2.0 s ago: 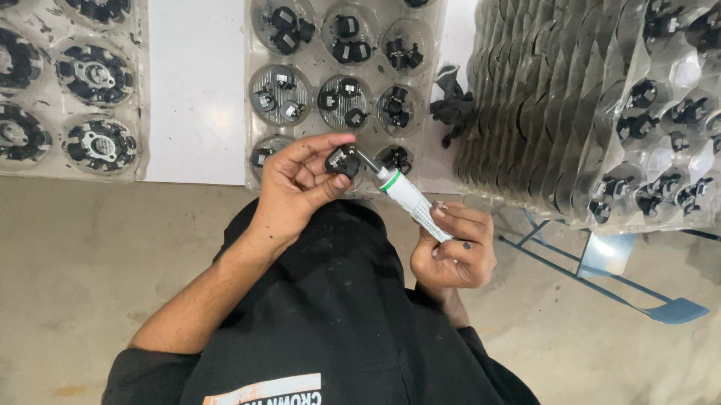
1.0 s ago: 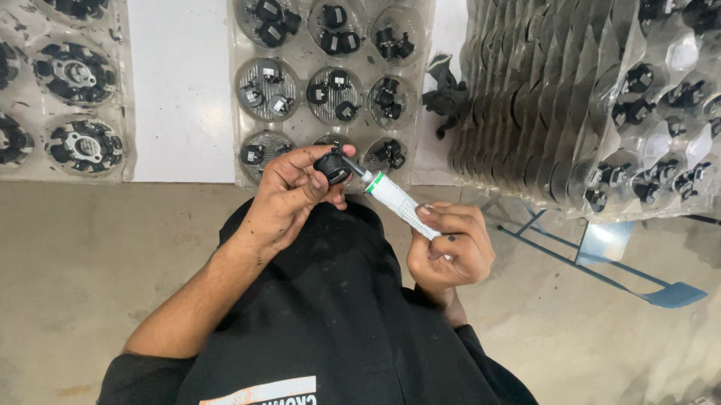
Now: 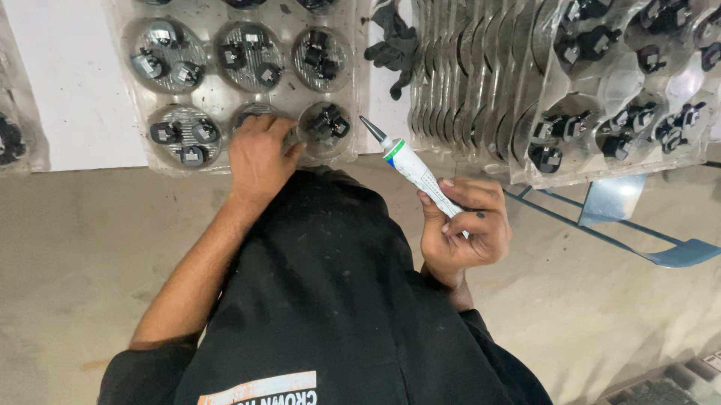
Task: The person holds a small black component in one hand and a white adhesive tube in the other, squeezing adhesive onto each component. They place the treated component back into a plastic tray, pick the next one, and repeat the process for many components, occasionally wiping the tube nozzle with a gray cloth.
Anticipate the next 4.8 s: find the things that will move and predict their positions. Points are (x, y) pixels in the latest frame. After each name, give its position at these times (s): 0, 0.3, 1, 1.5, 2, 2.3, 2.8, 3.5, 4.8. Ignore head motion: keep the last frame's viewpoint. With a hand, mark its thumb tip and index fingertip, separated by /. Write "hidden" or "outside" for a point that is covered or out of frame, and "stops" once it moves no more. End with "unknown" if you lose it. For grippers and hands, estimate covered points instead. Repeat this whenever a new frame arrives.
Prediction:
white adhesive tube: (416, 172) (458, 188) (489, 198) (492, 213) (491, 214) (488, 215) (485, 219) (482, 216) (466, 192)
small black component: (329, 118) (340, 119) (361, 142) (394, 161) (396, 162) (394, 160) (387, 157) (399, 170) (334, 141)
left hand: (300, 146)/(293, 122) (343, 135)/(344, 121) (404, 172)/(394, 144) (437, 198)/(435, 173) (436, 200)/(438, 171) (433, 201)/(433, 171) (427, 199)/(423, 167) (423, 209)/(424, 181) (348, 157)/(340, 148)
right hand: (422, 187)/(455, 227) (465, 202)/(502, 233) (500, 208)/(533, 225) (505, 216)/(536, 245) (513, 220)/(536, 245) (509, 223)/(531, 247) (505, 224)/(528, 251) (501, 221)/(519, 248) (469, 206)/(489, 228)

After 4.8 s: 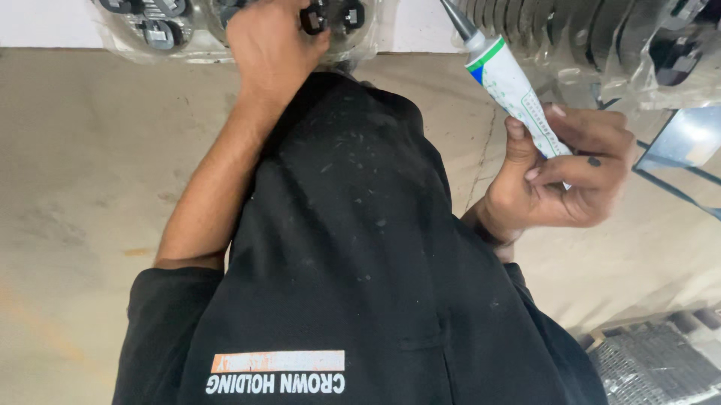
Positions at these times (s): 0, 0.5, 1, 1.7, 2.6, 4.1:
white adhesive tube: (510, 88) (424, 127) (468, 136) (383, 109) (332, 126) (339, 114)
small black component: (353, 16) (324, 23) (296, 31) outside outside outside
right hand: (513, 118)/(542, 169) (418, 147)/(442, 197) (458, 152)/(483, 187) (390, 112)/(428, 172) (363, 147)/(371, 204) (356, 121)/(376, 194)

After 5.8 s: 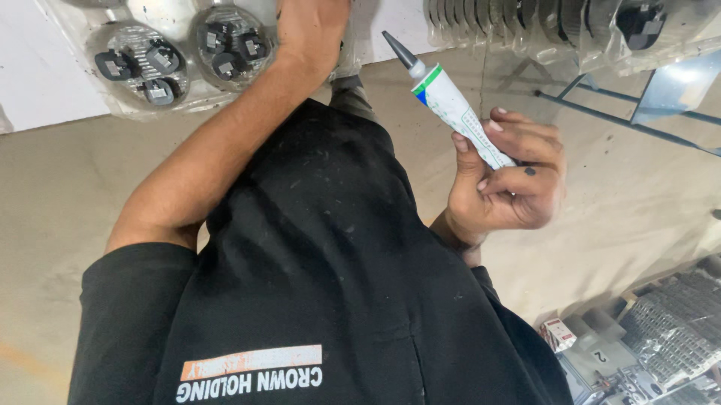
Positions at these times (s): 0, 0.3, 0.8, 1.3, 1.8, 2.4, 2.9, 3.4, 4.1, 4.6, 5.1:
white adhesive tube: (453, 108) (544, 88) (445, 126) (382, 171) (336, 172) (343, 172) (342, 157) (349, 157) (342, 146) (470, 133) (479, 127)
small black component: hidden outside (318, 54) (274, 67) (276, 66) (281, 60) (302, 73) (302, 88) (297, 83) outside (318, 8)
left hand: (325, 11)/(330, 9) outside (307, 84)/(272, 29) (234, 123)/(150, 58) (211, 125)/(154, 61) (227, 118)/(167, 46) (231, 127)/(234, 56) (210, 154)/(242, 80) (203, 129)/(235, 63) outside outside
right hand: (459, 130)/(490, 174) (540, 121)/(557, 150) (458, 136)/(501, 189) (403, 168)/(448, 238) (385, 188)/(404, 246) (385, 183)/(408, 245) (370, 161)/(417, 222) (386, 163)/(416, 230) (382, 154)/(417, 221) (471, 152)/(519, 211) (482, 145)/(525, 201)

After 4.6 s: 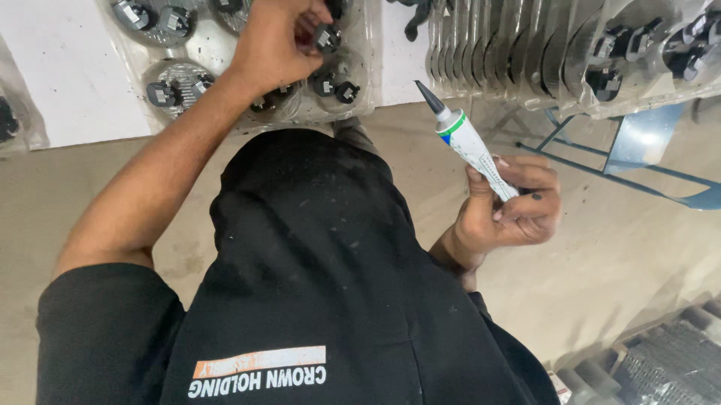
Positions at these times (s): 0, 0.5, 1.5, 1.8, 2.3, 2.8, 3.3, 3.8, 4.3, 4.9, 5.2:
white adhesive tube: (470, 147) (475, 146) (449, 132) (457, 133) (508, 123) (575, 119) (528, 95) (426, 119) (380, 126) (380, 118) (380, 112)
small black component: (326, 38) (340, 65) (346, 62) stops
small black component: hidden hidden hidden hidden hidden outside (436, 71) (335, 76) (292, 84) (288, 72) (300, 70)
left hand: (318, 52)/(323, 23) (341, 55)/(349, 54) outside/(379, 399) outside/(399, 400) unknown
right hand: (470, 160)/(505, 203) (477, 159)/(509, 200) (452, 149)/(487, 186) (457, 146)/(490, 186) (511, 136)/(546, 176) (585, 129)/(626, 151) (533, 104)/(586, 128) (440, 119)/(486, 155) (414, 134)/(443, 172) (409, 126)/(443, 166) (405, 121)/(446, 161)

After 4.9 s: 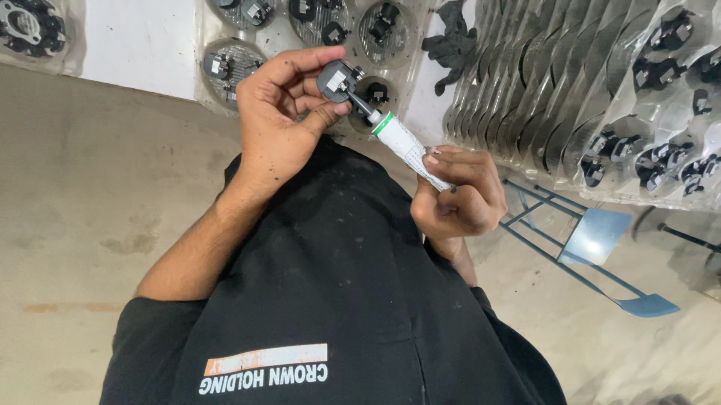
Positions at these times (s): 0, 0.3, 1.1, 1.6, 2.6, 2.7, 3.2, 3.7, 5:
white adhesive tube: (404, 144) (406, 139) (427, 142) (454, 133) (489, 165) (504, 161) (456, 132) (436, 149) (427, 146)
small black component: (337, 81) (347, 83) (366, 99) (371, 64) (401, 54) stops
small black component: hidden hidden hidden hidden (394, 42) (387, 34) (340, 70) (348, 98) (360, 82)
left hand: (343, 104)/(337, 51) (353, 102)/(349, 56) (359, 110)/(377, 81) (375, 78)/(371, 46) (395, 42)/(389, 29) (392, 34)/(380, 17) (355, 77)/(351, 51) (366, 112)/(350, 49) (363, 107)/(366, 50)
right hand: (427, 159)/(449, 201) (425, 154)/(453, 197) (445, 157)/(469, 197) (461, 148)/(490, 194) (494, 179)/(514, 221) (503, 176)/(520, 217) (452, 154)/(489, 168) (445, 157)/(478, 194) (447, 155)/(471, 199)

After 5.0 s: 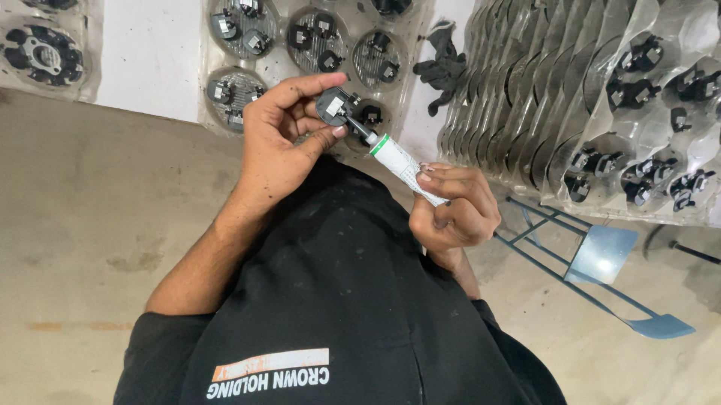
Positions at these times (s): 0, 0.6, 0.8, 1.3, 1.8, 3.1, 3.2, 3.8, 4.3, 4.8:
white adhesive tube: (401, 164) (409, 156) (406, 154) (406, 157) (457, 169) (463, 236) (460, 234) (435, 203) (437, 212) (430, 202)
small black component: (335, 106) (349, 117) (352, 120) (348, 119) (350, 75) (367, 85) stops
small black component: hidden hidden hidden hidden hidden hidden hidden (331, 58) (394, 143) (384, 136)
left hand: (340, 128)/(339, 76) (350, 131)/(356, 91) (349, 132)/(360, 100) (343, 130)/(357, 102) (354, 93)/(351, 58) (367, 65)/(388, 70) (369, 62)/(389, 68) (340, 67)/(336, 39) (386, 157)/(398, 119) (368, 151)/(396, 109)
right hand: (421, 172)/(444, 215) (423, 162)/(450, 204) (425, 164)/(449, 206) (423, 167)/(448, 209) (460, 180)/(485, 229) (460, 250)/(472, 291) (456, 249)/(469, 290) (438, 223)/(455, 242) (444, 222)/(468, 264) (450, 215)/(464, 256)

